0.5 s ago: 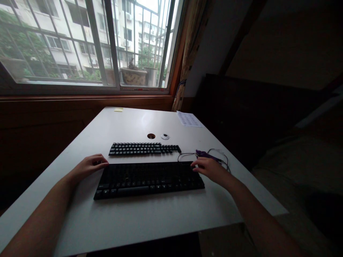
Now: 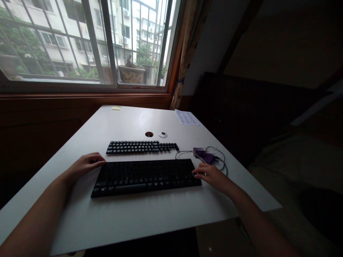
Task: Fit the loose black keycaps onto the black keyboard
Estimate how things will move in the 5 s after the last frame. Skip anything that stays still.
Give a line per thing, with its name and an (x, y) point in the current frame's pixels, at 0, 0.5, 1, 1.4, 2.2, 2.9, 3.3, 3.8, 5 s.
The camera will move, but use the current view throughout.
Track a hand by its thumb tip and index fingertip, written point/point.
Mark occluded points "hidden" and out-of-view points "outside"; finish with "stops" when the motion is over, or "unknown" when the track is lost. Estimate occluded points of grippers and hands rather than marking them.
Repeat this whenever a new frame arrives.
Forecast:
right hand: (195, 174)/(192, 174) (195, 175)/(192, 175) (197, 169)/(193, 164) (195, 174)/(194, 164) (197, 174)/(195, 167) (187, 188)/(188, 177) (187, 189)/(186, 176) (187, 189)/(186, 177) (189, 188)/(190, 175)

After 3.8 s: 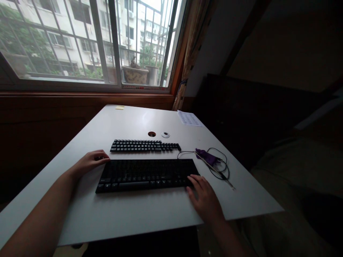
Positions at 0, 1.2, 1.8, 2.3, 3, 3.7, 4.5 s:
black keycap: (111, 150) (111, 150) (111, 150) (111, 150) (112, 151) (109, 154) (104, 170)
left hand: (110, 160)/(109, 162) (110, 160)/(109, 162) (110, 160)/(109, 162) (109, 155)/(110, 154) (106, 154)/(112, 151) (107, 156)/(108, 154) (102, 172)/(105, 169)

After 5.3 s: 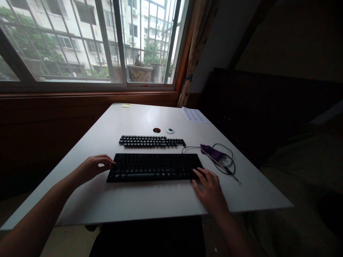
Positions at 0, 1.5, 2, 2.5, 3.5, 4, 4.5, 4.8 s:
left hand: (112, 168)/(115, 166) (111, 166)/(114, 165) (111, 166)/(115, 165) (113, 168)/(117, 167) (106, 165)/(110, 158) (106, 166)/(111, 160) stops
right hand: (194, 181)/(194, 170) (194, 181)/(194, 170) (194, 181)/(194, 170) (194, 181)/(194, 170) (116, 185)/(110, 174) stops

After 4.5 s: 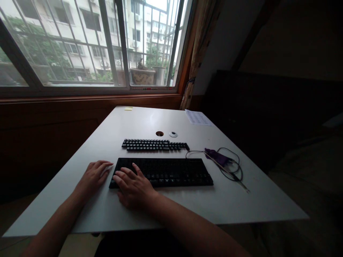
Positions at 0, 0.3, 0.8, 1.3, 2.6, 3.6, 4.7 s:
black keycap: hidden hidden hidden (128, 148) (127, 148) (126, 153) (125, 170)
left hand: (108, 171)/(113, 165) (109, 171)/(112, 165) (109, 172)/(112, 166) (109, 174)/(113, 167) (126, 150)/(127, 148) (125, 153)/(127, 151) (124, 171)/(125, 170)
right hand: (118, 193)/(113, 178) (119, 192)/(112, 178) (118, 192)/(114, 177) (118, 193)/(114, 178) (119, 201)/(112, 199) (121, 198)/(112, 197) (158, 162)/(152, 161)

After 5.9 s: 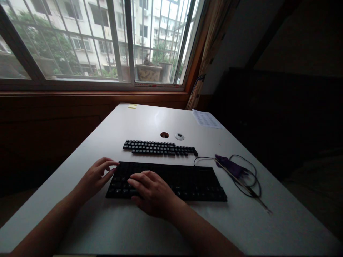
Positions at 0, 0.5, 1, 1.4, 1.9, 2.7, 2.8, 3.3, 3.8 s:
right hand: (132, 199)/(128, 181) (126, 204)/(118, 188) stops

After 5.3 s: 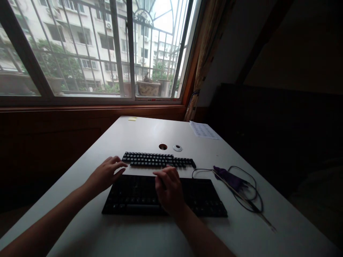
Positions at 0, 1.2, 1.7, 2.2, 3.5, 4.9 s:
black keycap: (131, 163) (130, 169) (129, 169) (130, 169) (126, 189) (126, 193)
left hand: (125, 170)/(128, 169) (127, 170)/(130, 169) (129, 170)/(131, 167) (130, 170)/(129, 170) (124, 191)/(125, 189) (125, 195)/(125, 192)
right hand: (158, 179)/(153, 175) (163, 174)/(157, 169) (162, 174)/(157, 168) (161, 175)/(156, 169) (159, 176)/(153, 170) (153, 184)/(147, 183)

